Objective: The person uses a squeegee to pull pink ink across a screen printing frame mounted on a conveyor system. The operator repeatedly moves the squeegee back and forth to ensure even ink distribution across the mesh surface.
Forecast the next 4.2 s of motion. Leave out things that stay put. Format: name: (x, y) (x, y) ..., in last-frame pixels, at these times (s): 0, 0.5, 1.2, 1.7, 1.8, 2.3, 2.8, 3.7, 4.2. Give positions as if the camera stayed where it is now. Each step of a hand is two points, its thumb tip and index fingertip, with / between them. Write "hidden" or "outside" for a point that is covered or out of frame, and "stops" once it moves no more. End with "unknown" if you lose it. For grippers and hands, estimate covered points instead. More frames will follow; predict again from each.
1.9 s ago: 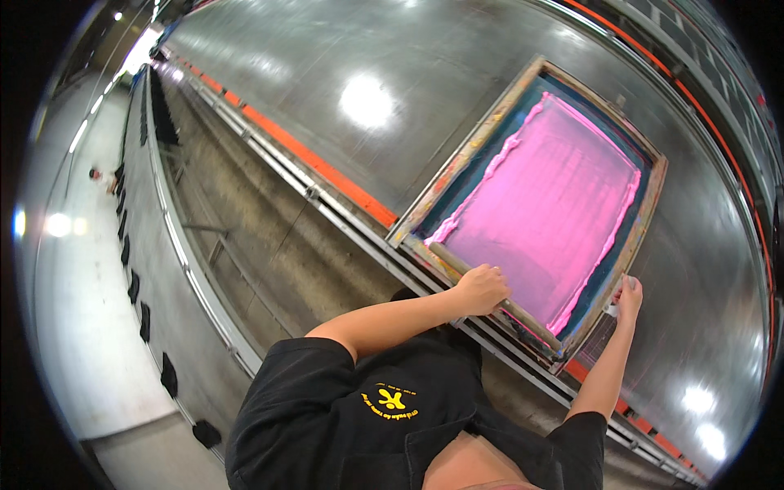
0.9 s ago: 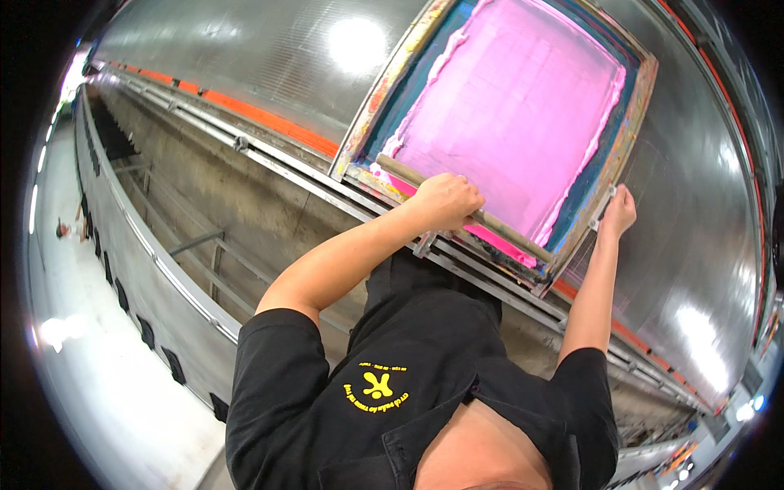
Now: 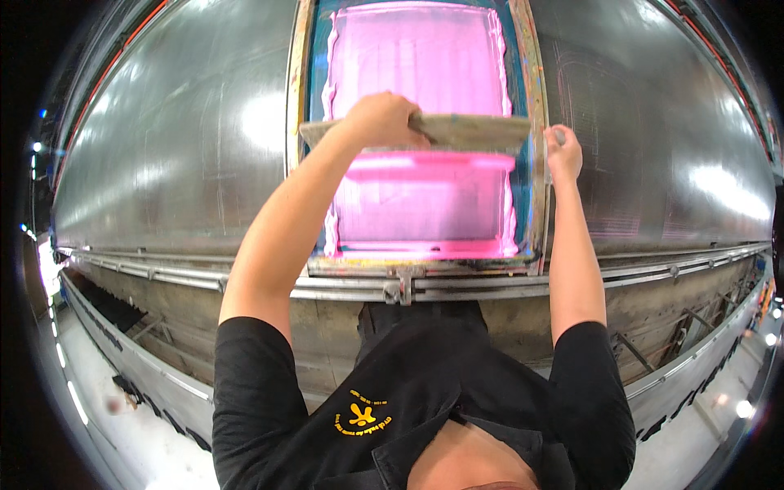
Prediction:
wooden squeegee: (416, 132) (412, 8) (415, 151) (414, 258) (415, 258) (408, 264) (420, 257) (415, 246) (414, 250)
left hand: (424, 146)/(409, 126) (427, 13)/(410, 2) (417, 157)/(406, 147) (412, 268)/(414, 257) (414, 267)/(413, 256) (413, 263)/(415, 261) (426, 258)/(426, 249) (415, 257)/(406, 241) (415, 263)/(403, 245)
right hand: (548, 128)/(555, 129) (548, 137)/(556, 140) (541, 124)/(551, 124) (540, 123)/(548, 118) (551, 131)/(556, 124) (498, 290)/(510, 283) (413, 288)/(415, 285) (399, 285)/(402, 285) (394, 289)/(393, 290)

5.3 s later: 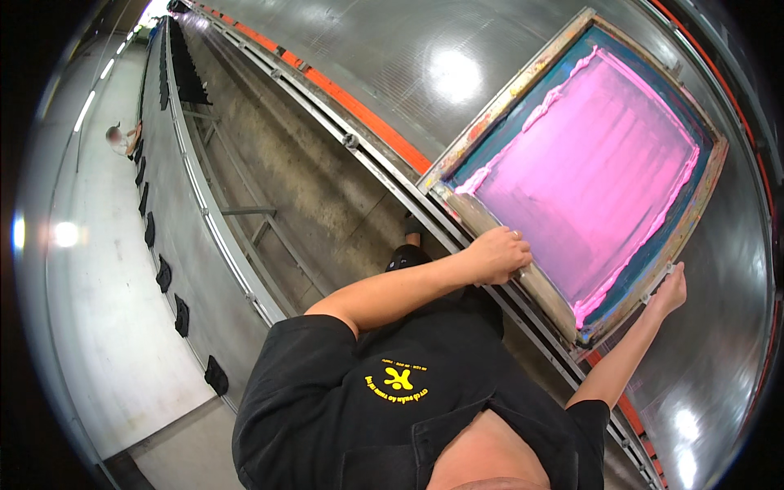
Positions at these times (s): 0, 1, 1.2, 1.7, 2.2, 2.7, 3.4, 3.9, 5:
wooden squeegee: (514, 263) (540, 231) (547, 219) (674, 94) (650, 122) (542, 234) (512, 255) (529, 258) (513, 252)
wooden screen printing frame with pink mesh: (586, 178) (585, 187) (593, 175) (611, 166) (610, 177) (592, 192) (602, 171) (602, 171) (609, 166)
left hand: (509, 270)/(517, 263) (539, 253)/(536, 224) (553, 234)/(553, 203) (675, 111)/(672, 94) (653, 134)/(648, 116) (537, 235)/(549, 228) (505, 259)/(528, 259) (515, 257)/(526, 260) (496, 257)/(519, 256)
right hand: (679, 263)/(674, 261) (673, 274)/(672, 276) (669, 270)/(670, 273) (663, 274)/(662, 282) (665, 267)/(665, 276) (667, 257)/(669, 265) (493, 325)/(493, 317) (490, 272)/(483, 275) (649, 318)/(650, 321)

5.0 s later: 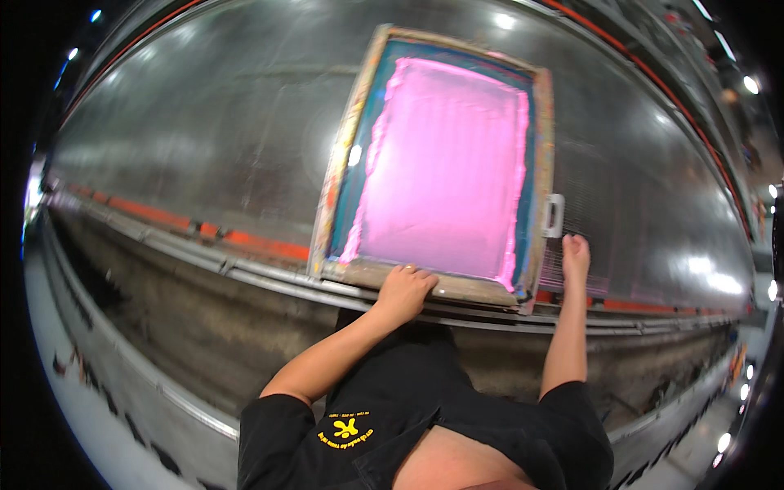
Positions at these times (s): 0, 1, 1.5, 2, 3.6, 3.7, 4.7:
wooden squeegee: (423, 283) (429, 287) (431, 272) (421, 220) (469, 100) (467, 103) (424, 282)
wooden screen printing frame with pink mesh: (447, 169) (441, 175) (444, 179) (433, 181) (445, 177) (444, 178) (439, 180)
left hand: (414, 296)/(429, 282) (419, 288)/(427, 279) (419, 275)/(425, 269) (414, 229)/(408, 222) (469, 102)/(466, 95) (468, 106)/(465, 99) (416, 287)/(426, 278)
right hand: (562, 236)/(566, 236) (553, 187)/(552, 185) (552, 196)/(554, 194) (540, 193)/(547, 191) (544, 208)/(553, 209) (544, 208)/(553, 209) (570, 220)/(583, 219)

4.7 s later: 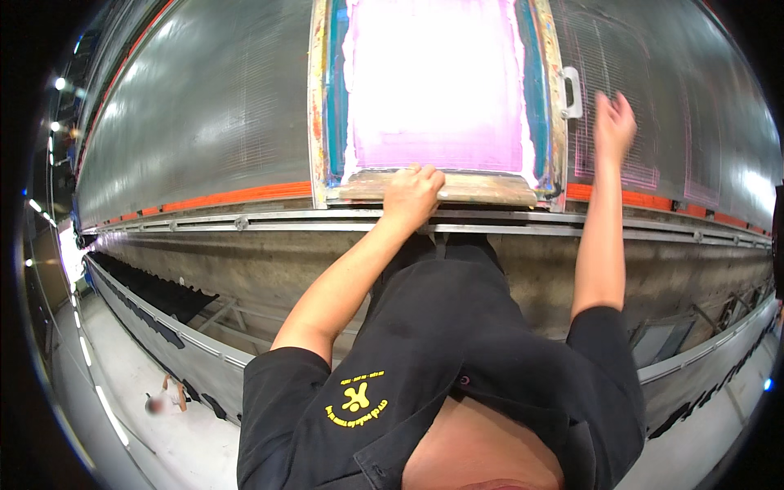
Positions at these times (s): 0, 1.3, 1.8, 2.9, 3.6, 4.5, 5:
wooden squeegee: (436, 189) (445, 186) (442, 191) (434, 190) (417, 147) outside outside
wooden screen printing frame with pink mesh: (437, 80) (437, 80) (437, 80) (440, 86) (432, 86) (436, 38) (439, 68)
left hand: (429, 195)/(436, 184) (431, 194)/(440, 175) (426, 209)/(438, 185) (431, 201)/(437, 182) (426, 153)/(416, 138) outside (434, 3)/outside
right hand: (600, 94)/(618, 94) (420, 224)/(420, 227) (577, 106)/(595, 103) (590, 66)/(588, 68) (579, 67)/(585, 67) (576, 79)/(587, 82) (569, 71)/(583, 78)

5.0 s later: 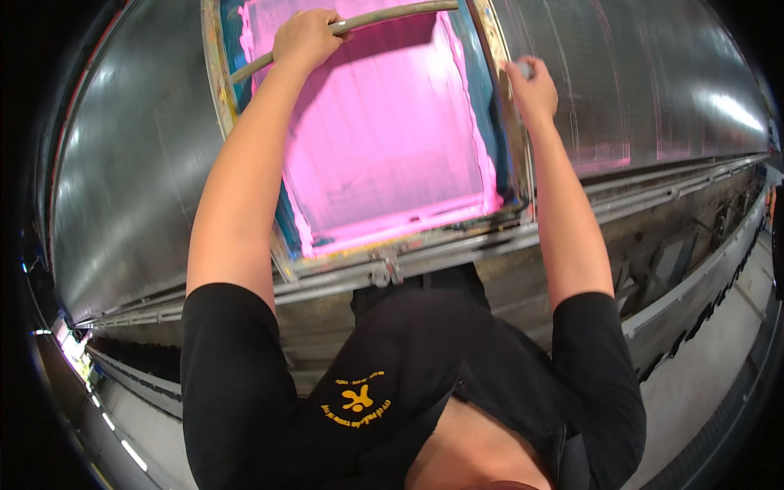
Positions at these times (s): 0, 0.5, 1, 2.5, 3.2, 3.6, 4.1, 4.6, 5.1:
wooden squeegee: (341, 28) (400, 220) (401, 243) (397, 232) (409, 230) (396, 227) (395, 204) (381, 191) outside
wooden screen printing frame with pink mesh: (374, 116) (385, 141) (344, 189) (344, 189) (347, 125) (356, 123) (369, 136) (370, 110) (364, 97)
left hand: (344, 33)/(338, 26) (384, 234)/(394, 215) (395, 250)/(401, 236) (402, 245)/(405, 227) (407, 245)/(413, 227) (392, 233)/(397, 220) (410, 217)/(385, 200) (390, 212)/(368, 180) outside
right hand: (506, 64)/(521, 64) (506, 61)/(517, 54) (578, 128)/(570, 121) (512, 223)/(502, 231) (537, 38)/(533, 39) (522, 49)/(519, 50) (531, 65)/(535, 59) (514, 74)/(531, 67) (519, 85)/(530, 86)

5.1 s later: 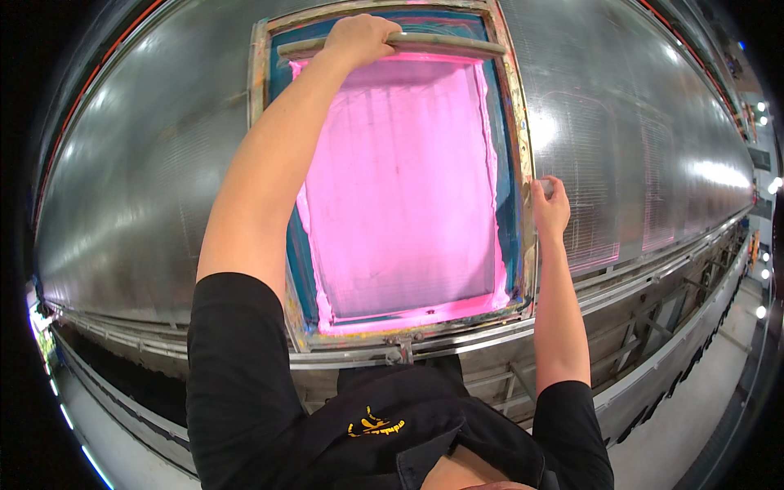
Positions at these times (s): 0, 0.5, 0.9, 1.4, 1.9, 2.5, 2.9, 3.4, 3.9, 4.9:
wooden squeegee: (392, 44) (389, 86) (405, 223) (416, 321) (416, 319) (420, 314) (417, 317) (413, 320) (414, 320) (407, 283)
wooden screen printing frame with pink mesh: (398, 186) (403, 189) (402, 201) (405, 206) (400, 182) (400, 182) (400, 182) (396, 181) (409, 176) (392, 180)
left hand: (395, 53)/(394, 36) (393, 91)/(386, 84) (398, 229)/(403, 216) (410, 330)/(420, 315) (412, 322)/(417, 312) (413, 324)/(420, 311) (409, 329)/(420, 311) (409, 333)/(420, 313) (411, 334)/(422, 314) (406, 300)/(380, 283)
right hand: (535, 181)/(544, 181) (531, 177)/(542, 176) (528, 168)/(541, 163) (531, 167)/(544, 154) (423, 357)/(424, 341) (411, 335)/(410, 337) (413, 357)/(412, 351) (538, 169)/(539, 166) (559, 163)/(559, 158) (520, 171)/(526, 162)

